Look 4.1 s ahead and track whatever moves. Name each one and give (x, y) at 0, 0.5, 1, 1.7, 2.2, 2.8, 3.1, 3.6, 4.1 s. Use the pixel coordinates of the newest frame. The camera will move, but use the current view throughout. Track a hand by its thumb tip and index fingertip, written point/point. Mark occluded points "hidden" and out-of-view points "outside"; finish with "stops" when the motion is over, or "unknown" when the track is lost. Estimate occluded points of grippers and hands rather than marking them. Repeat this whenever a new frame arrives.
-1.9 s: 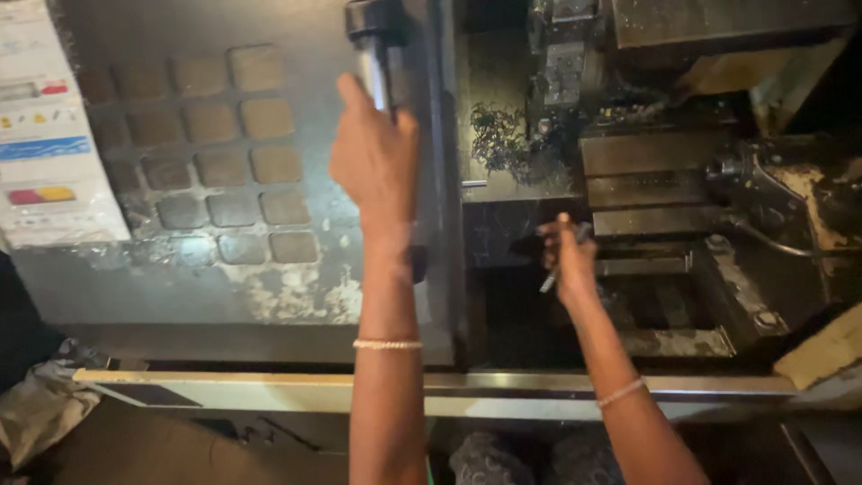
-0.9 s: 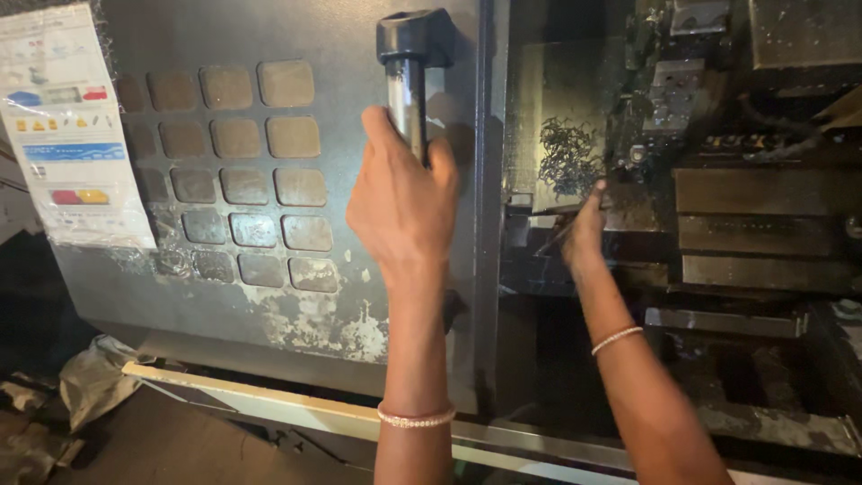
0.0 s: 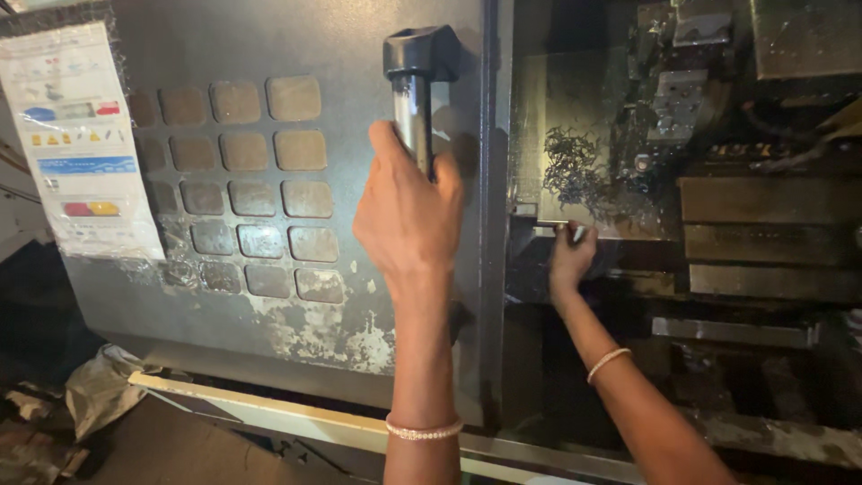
grey sliding machine door with handle: (252, 198) (252, 198) (252, 198) (252, 198) (252, 198) (220, 194) (250, 200) (307, 207) (389, 203)
shiny machined steel pin: (552, 226) (575, 259) (573, 258) (571, 259) (572, 273) outside outside outside outside
left hand: (435, 152)/(398, 145) (432, 154)/(393, 150) (427, 162)/(389, 157) (427, 164)/(391, 159) (420, 173)/(390, 150) (366, 234)/(368, 209) (407, 237)/(408, 215) (512, 237)/(511, 219) (662, 284)/(657, 255)
right hand: (566, 224)/(579, 222) (559, 225)/(565, 224) (558, 227)/(564, 225) (558, 226)/(564, 224) (562, 236)/(568, 234) outside outside outside outside

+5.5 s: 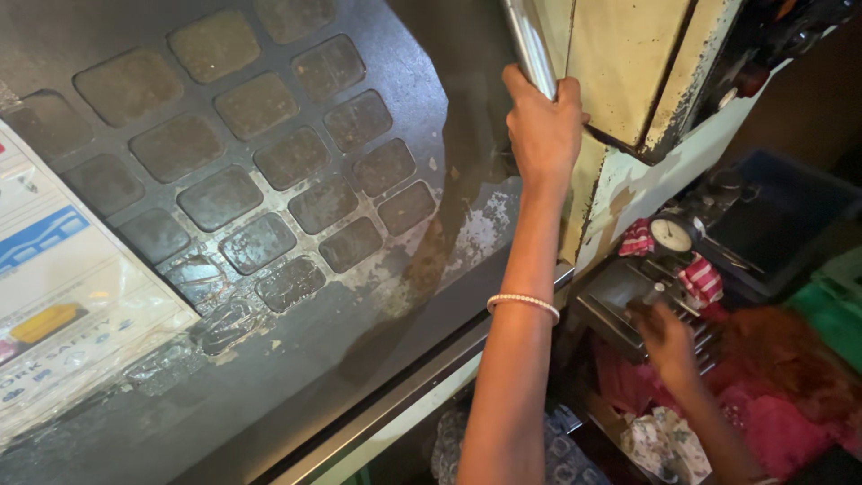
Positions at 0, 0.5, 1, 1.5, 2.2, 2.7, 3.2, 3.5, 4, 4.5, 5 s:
shiny machined steel pin: (655, 295) (653, 278) (651, 267) (651, 267) (654, 281) (580, 395) (602, 313) (564, 312) (531, 334) (555, 349) (546, 356)
brass-coloured slotted snap gauge: hidden hidden hidden hidden hidden hidden (554, 334) (526, 347) (526, 342) (538, 343) (478, 336)
brass-coloured slotted snap gauge: hidden hidden hidden hidden hidden hidden hidden (529, 406) (512, 408) (521, 406) (503, 398)
left hand: (563, 80)/(533, 75) (565, 79)/(533, 73) (562, 80)/(535, 73) (563, 83)/(535, 76) (586, 112)/(547, 100) (513, 368)/(535, 351) (475, 357)/(497, 365) (506, 341)/(531, 351) (501, 336)/(530, 347) (508, 336)/(529, 347) (454, 342)/(482, 340)
right hand: (638, 317)/(638, 305) (639, 300)/(639, 291) (635, 286)/(640, 281) (638, 289)/(639, 279) (664, 285)/(678, 266) (597, 380)/(576, 353) (564, 320)/(556, 310) (549, 324)/(557, 306) (561, 346)/(557, 339) (553, 369)/(555, 354) (531, 385)/(540, 342)

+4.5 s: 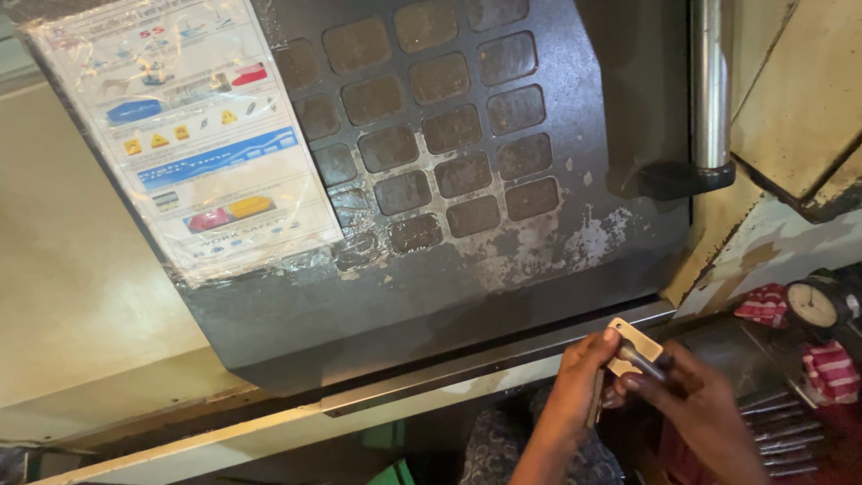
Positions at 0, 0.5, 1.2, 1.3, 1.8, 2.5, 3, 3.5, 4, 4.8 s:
shiny machined steel pin: (644, 364) (630, 369) (718, 338) (717, 337) (722, 334) (667, 339) (626, 346) (632, 351) (637, 358) (631, 352)
brass-coloured slotted snap gauge: (632, 349) (577, 320) (554, 351) (569, 354) (583, 398) (594, 400) (595, 405) (599, 404) (602, 403) (591, 398)
brass-coloured slotted snap gauge: (595, 397) (583, 381) (637, 361) (638, 360) (640, 353) (618, 347) (618, 351) (623, 353) (630, 359) (622, 354)
left hand: (603, 332)/(621, 350) (553, 318)/(579, 325) (527, 317)/(548, 344) (542, 322)/(559, 344) (571, 328)/(593, 343) (590, 318)/(618, 350) (593, 320)/(615, 355) (603, 323)/(621, 357) (615, 324)/(629, 358) (604, 320)/(616, 357)
right hand: (636, 380)/(642, 369) (606, 389)/(628, 355) (676, 359)/(687, 334) (675, 357)/(690, 330) (676, 350)/(694, 324) (689, 358)/(676, 339) (655, 379)/(660, 343) (668, 387)/(668, 356) (674, 398)/(672, 374) (656, 391)/(660, 365)

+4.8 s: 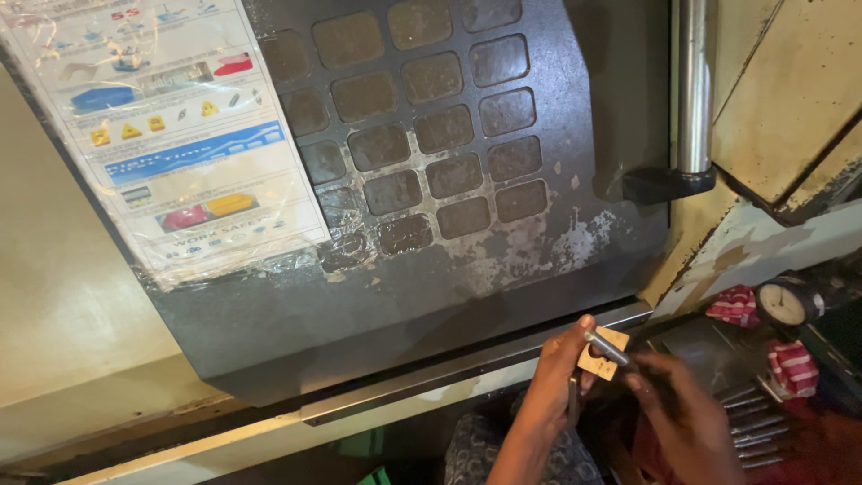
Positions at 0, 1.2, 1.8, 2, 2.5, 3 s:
shiny machined steel pin: (610, 350) (626, 352) (619, 366) (610, 375) (636, 384) (671, 375)
brass-coloured slotted snap gauge: (602, 353) (619, 355) (617, 366) (618, 384) (638, 378) (595, 366)
left hand: (585, 320)/(597, 356) (601, 317)/(615, 353) (612, 330)/(622, 356) (621, 338)/(624, 370) (617, 336)/(632, 366) (569, 331)/(582, 356)
right hand: (635, 389)/(638, 363) (654, 382)/(654, 369) (649, 403)/(637, 406) (643, 412)/(633, 414) (628, 408)/(629, 397) (641, 372)/(643, 344)

